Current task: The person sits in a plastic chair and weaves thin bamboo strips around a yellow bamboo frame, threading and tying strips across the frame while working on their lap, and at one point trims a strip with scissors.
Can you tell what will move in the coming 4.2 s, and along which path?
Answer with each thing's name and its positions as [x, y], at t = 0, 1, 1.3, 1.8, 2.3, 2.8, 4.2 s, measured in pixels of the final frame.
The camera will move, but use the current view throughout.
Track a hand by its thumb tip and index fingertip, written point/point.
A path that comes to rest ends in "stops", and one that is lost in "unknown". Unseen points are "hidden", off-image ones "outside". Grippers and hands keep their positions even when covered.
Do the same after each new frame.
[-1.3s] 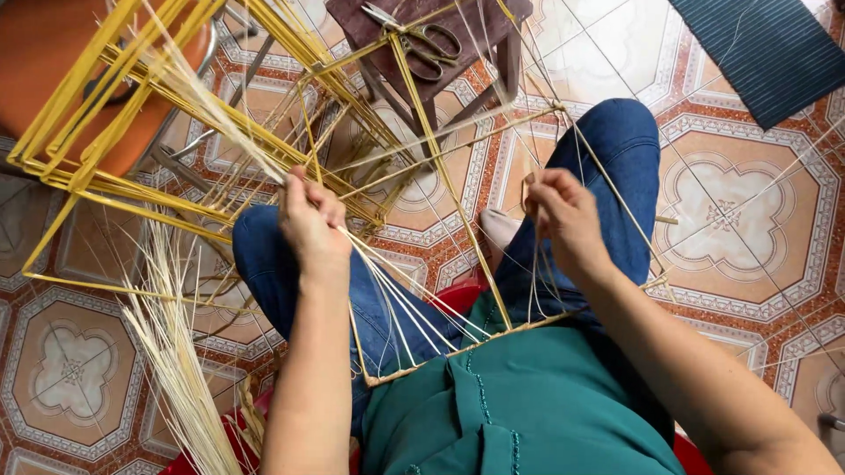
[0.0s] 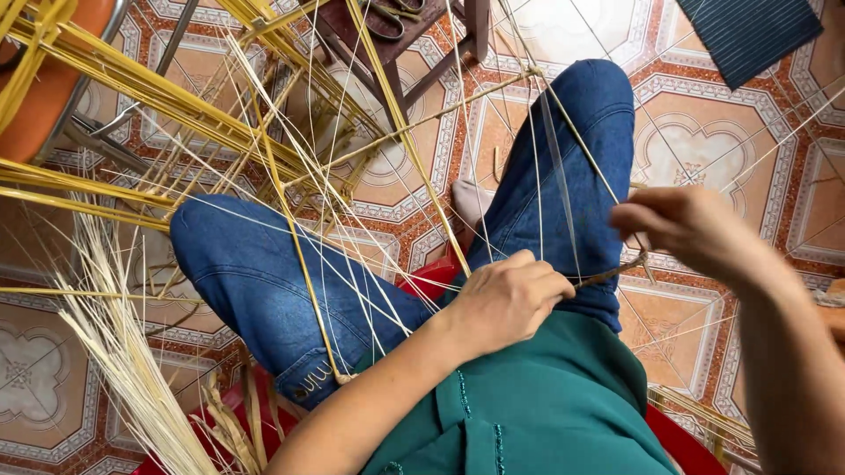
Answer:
yellow bamboo frame with tied strips: [407, 135] [398, 146] [398, 145] [393, 162] [390, 162] [391, 152] [399, 135]
single thin pale bamboo strip: [561, 185] [540, 203] [543, 119] [520, 167] [518, 183] [525, 174] [578, 269]
left hand: [554, 299]/[564, 291] [570, 287]/[551, 225] [551, 272]/[546, 262] [520, 261]/[513, 260] [534, 265]/[530, 260] [560, 250]/[539, 239] [551, 237]/[554, 245]
right hand: [616, 222]/[617, 230] [569, 254]/[564, 247] [576, 154]/[562, 157] [495, 111]/[485, 113] [484, 119]/[478, 128] [548, 117]/[538, 109] [646, 237]/[635, 234]

